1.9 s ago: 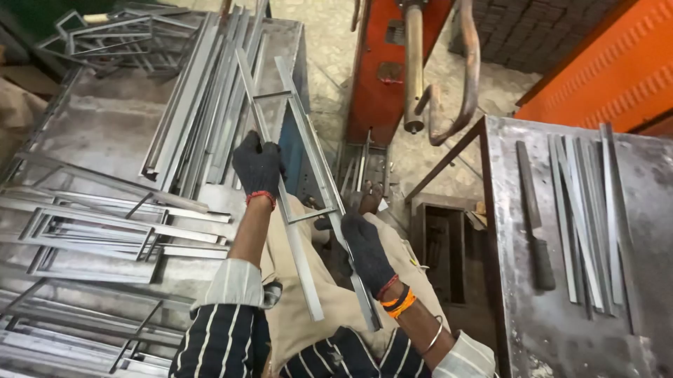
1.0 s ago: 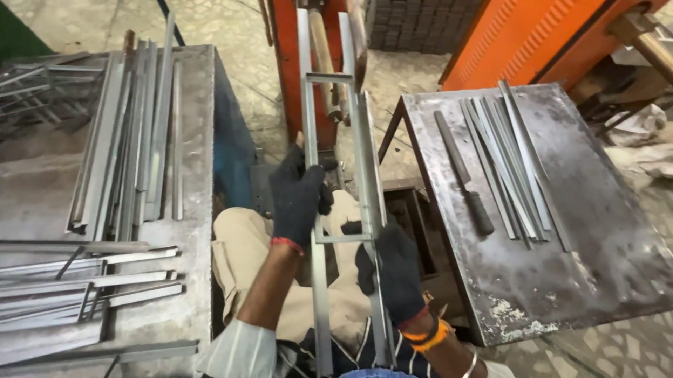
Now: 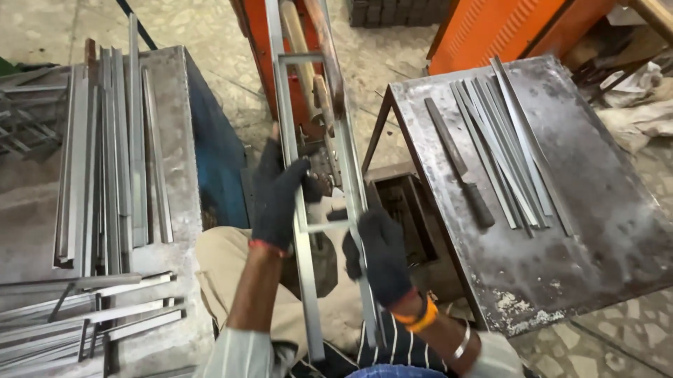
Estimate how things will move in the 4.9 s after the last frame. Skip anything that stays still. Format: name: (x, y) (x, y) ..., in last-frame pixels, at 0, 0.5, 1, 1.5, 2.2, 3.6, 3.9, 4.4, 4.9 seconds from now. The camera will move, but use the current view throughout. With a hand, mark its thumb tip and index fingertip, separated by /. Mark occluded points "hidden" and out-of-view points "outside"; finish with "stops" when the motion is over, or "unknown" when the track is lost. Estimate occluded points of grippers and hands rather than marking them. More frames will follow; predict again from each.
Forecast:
ladder-shaped steel frame: (316, 149) (313, 102) (313, 88) (311, 165) (308, 203) (176, 205) (68, 238) outside outside
flat metal plate with thin rod: (355, 152) (352, 102) hidden hidden (346, 195) (221, 177) (211, 248) (222, 245) (214, 250)
left hand: (303, 161)/(279, 122) (301, 117)/(308, 111) (309, 101)/(308, 99) (296, 178)/(306, 174) (291, 218)/(297, 198) (186, 204)/(183, 205) (94, 232)/(83, 230) outside outside
right hand: (365, 217)/(348, 227) (361, 169)/(351, 181) (360, 140)/(354, 149) (355, 239)/(356, 213) (342, 289)/(341, 249) (225, 213)/(256, 214) (226, 264)/(257, 264) (227, 258)/(223, 259) (225, 266)/(221, 265)

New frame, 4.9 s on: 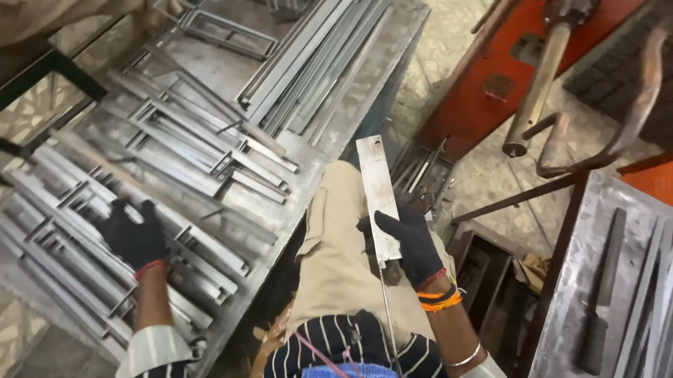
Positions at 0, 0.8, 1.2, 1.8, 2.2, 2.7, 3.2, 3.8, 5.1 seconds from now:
ladder-shaped steel frame: (142, 215) (154, 202) (154, 202) (154, 202) (154, 202) (154, 202) hidden hidden hidden
flat metal plate with thin rod: (379, 197) (420, 207) (411, 201) (463, 121) (412, 158) (365, 155) (374, 194) (393, 166) (542, 249)
long steel angle strip: (352, 79) (352, 79) (355, 141) (460, 73) (396, 161) (359, 170) (366, 201) (388, 177) (530, 263)
steel rail with rectangular frame: (205, 103) (205, 103) (205, 103) (205, 103) (205, 103) (205, 103) (211, 106) (303, 97) (550, 239)
left hand: (151, 203)/(127, 202) (317, 144)/(314, 147) (353, 165)/(355, 166) (403, 205)/(411, 221) (401, 136)/(407, 139) (332, 126)/(346, 144) (237, 124)/(246, 122) (304, 61)/(297, 35) (481, 232)/(486, 181)
right hand: (380, 216)/(370, 211) (418, 221)/(413, 208) (407, 216)/(406, 204) (445, 142)/(457, 145) (408, 183)/(421, 179) (387, 204)/(358, 219) (432, 178)/(428, 185) (408, 214)/(392, 220) (508, 322)/(479, 320)

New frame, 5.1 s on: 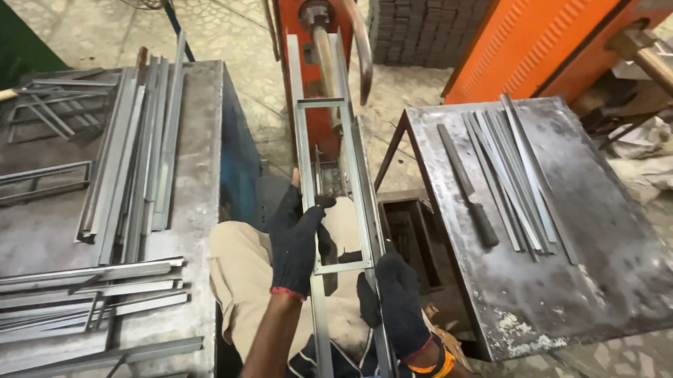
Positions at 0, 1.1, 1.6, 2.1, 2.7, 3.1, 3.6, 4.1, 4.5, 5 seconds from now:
flat metal plate with thin rod: (369, 189) (382, 162) (377, 137) hidden hidden hidden hidden (317, 159) (320, 218) (306, 196)
long steel angle strip: (364, 205) (385, 164) (373, 132) (369, 116) (375, 171) (375, 191) (358, 175) (326, 158) (296, 154) (271, 153)
steel rail with rectangular frame: (331, 187) (353, 142) (346, 110) (344, 93) (340, 164) (333, 194) (318, 176) (295, 148) (263, 149) (242, 162)
left hand: (317, 208)/(297, 169) (336, 164)/(341, 156) (338, 133)/(337, 120) (333, 113)/(329, 95) (319, 184)/(323, 180) (305, 219)/(306, 199) (295, 206)/(291, 177) (284, 169)/(284, 147) (268, 156)/(260, 156) (243, 173)/(237, 169)
right hand: (383, 256)/(368, 270) (387, 216)/(378, 230) (381, 186)/(371, 195) (375, 141)/(367, 145) (354, 242)/(349, 224) (339, 286)/(337, 256) (329, 259)/(333, 226) (312, 189)/(328, 198) (325, 237)/(348, 254) (302, 212)/(296, 197)

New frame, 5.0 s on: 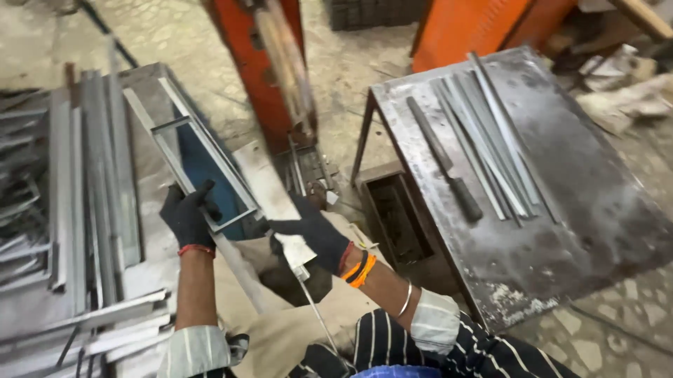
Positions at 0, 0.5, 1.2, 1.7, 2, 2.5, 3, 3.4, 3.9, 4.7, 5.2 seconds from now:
flat metal plate with thin rod: (276, 205) (247, 223) (218, 255) (236, 235) (254, 226) (261, 228) (265, 231) (268, 229) (260, 236) (215, 176) (201, 179)
long steel angle strip: (226, 168) (207, 217) outside outside stops
steel rail with rectangular frame: (204, 175) (193, 214) outside outside stops
long steel angle strip: (122, 152) (122, 152) (122, 152) (122, 152) (122, 152) (130, 147) (135, 141) (138, 143) (152, 197) (206, 151) (213, 180)
left hand: (208, 186)/(201, 183) (194, 236)/(190, 224) outside (109, 310)/(111, 311) (144, 242)/(143, 244) (158, 244)/(154, 246) (168, 222)/(152, 225) (166, 235)/(157, 239) (167, 287)/(188, 284) (231, 218)/(246, 223) (181, 196)/(198, 185)
right hand: (273, 224)/(266, 206) (249, 242)/(249, 216) (224, 268)/(215, 249) (240, 248)/(233, 228) (257, 237)/(254, 218) (262, 236)/(259, 222) (265, 238)/(264, 224) (267, 237)/(266, 224) (261, 244)/(256, 231) (220, 201)/(228, 181) (218, 206)/(220, 189)

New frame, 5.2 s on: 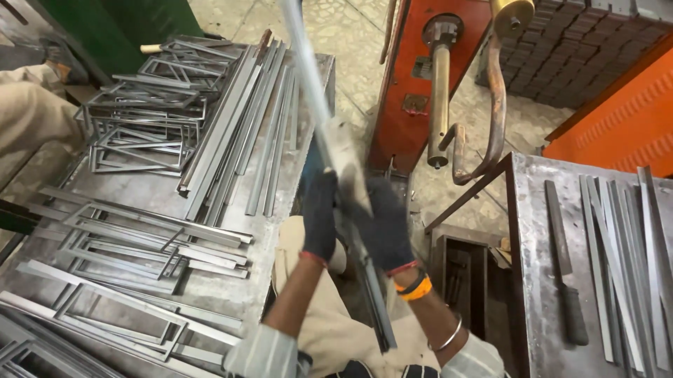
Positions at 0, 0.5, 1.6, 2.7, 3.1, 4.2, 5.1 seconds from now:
flat metal plate with thin rod: (348, 173) (314, 204) (334, 223) (345, 206) (371, 206) (489, 236) (488, 195)
long steel angle strip: (338, 173) (309, 218) (330, 235) (342, 225) (369, 225) (506, 251) (495, 207)
steel rail with rectangular frame: (128, 226) (128, 226) (131, 219) (306, 199) (339, 211) (473, 218) (471, 181)
left hand: (321, 178)/(334, 174) (291, 181)/(312, 191) (180, 223)/(182, 222) (281, 137)/(271, 104) (315, 144)/(312, 125) (435, 227)/(429, 179) (433, 190)/(431, 157)
right hand: (350, 203)/(359, 189) (347, 234)/(321, 255) (379, 199)/(374, 208) (368, 266)/(356, 277) (383, 265)/(378, 278) (483, 300)/(454, 336) (478, 257)/(455, 271)

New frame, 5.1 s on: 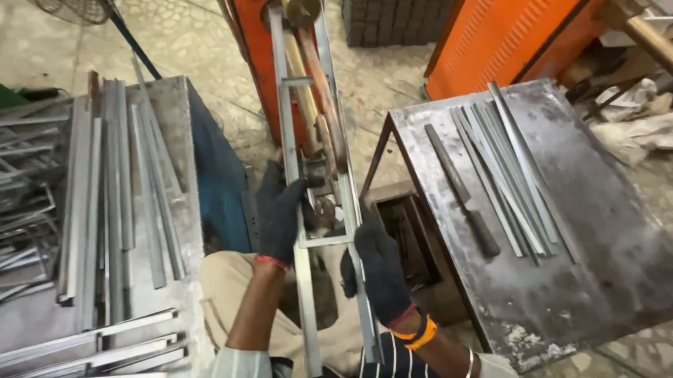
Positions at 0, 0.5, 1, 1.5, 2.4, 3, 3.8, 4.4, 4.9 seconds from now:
flat metal plate with thin rod: (349, 163) (342, 103) hidden hidden hidden (237, 253) (217, 267) (254, 243) (236, 263)
long steel angle strip: (344, 178) (337, 122) (338, 138) (336, 238) (323, 239) (198, 259) outside outside outside
steel rail with rectangular frame: (313, 163) (307, 101) (307, 118) (307, 223) (293, 226) (166, 254) outside outside outside
left hand: (302, 178)/(289, 146) (299, 117)/(300, 111) (298, 134)/(299, 120) (288, 234)/(292, 215) (278, 239)/(276, 207) (182, 264)/(175, 251) outside (116, 307)/(114, 299) (64, 346)/(72, 331)
right hand: (362, 224)/(351, 246) (350, 159)/(342, 174) (364, 177)/(347, 181) (341, 294)/(333, 271) (321, 298)/(315, 276) (257, 288)/(283, 284) (236, 291)/(228, 285) (257, 262)/(257, 255) (241, 280)/(239, 276)

